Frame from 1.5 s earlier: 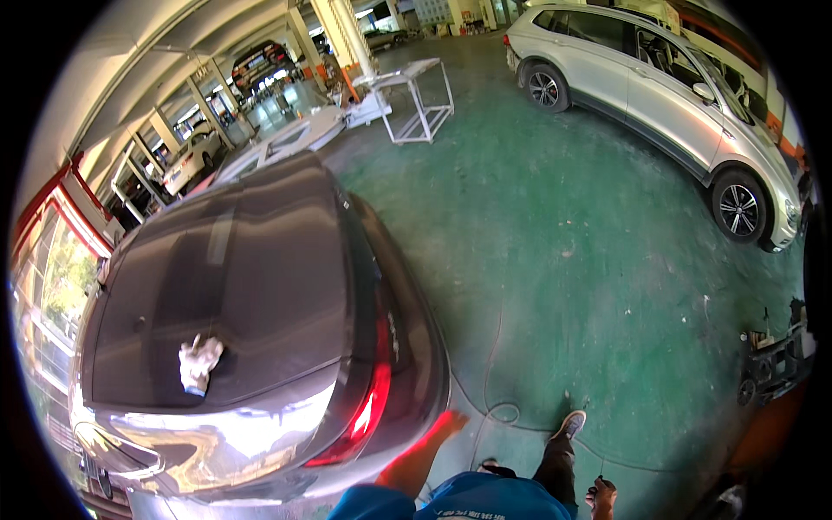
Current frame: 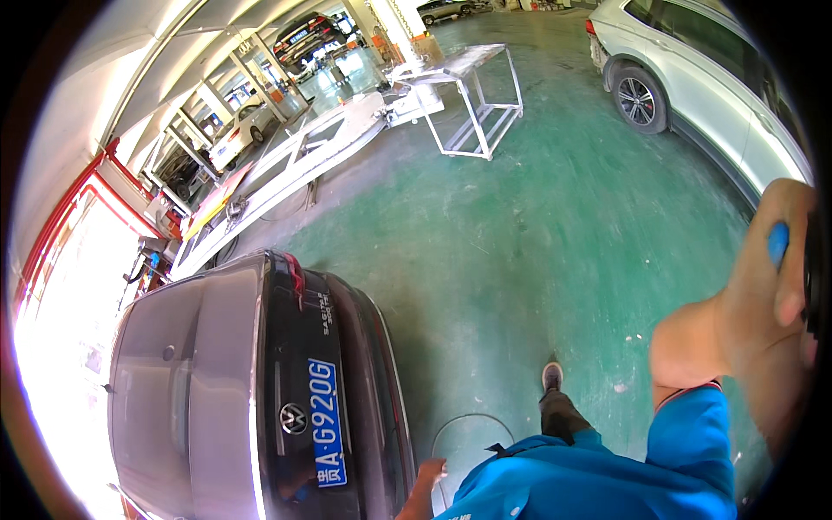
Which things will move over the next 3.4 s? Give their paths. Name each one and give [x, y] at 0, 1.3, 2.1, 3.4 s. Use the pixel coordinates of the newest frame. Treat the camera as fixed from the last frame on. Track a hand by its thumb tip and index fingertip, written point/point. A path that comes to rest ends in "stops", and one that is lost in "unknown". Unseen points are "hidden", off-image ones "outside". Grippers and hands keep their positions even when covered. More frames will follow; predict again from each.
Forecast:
small blue-handled metal tool: hidden [365, 64] hidden [323, 213]
left hand: [445, 458]/[447, 462] [389, 306]/[395, 312] [387, 291]/[396, 297] [331, 270]/[338, 273]

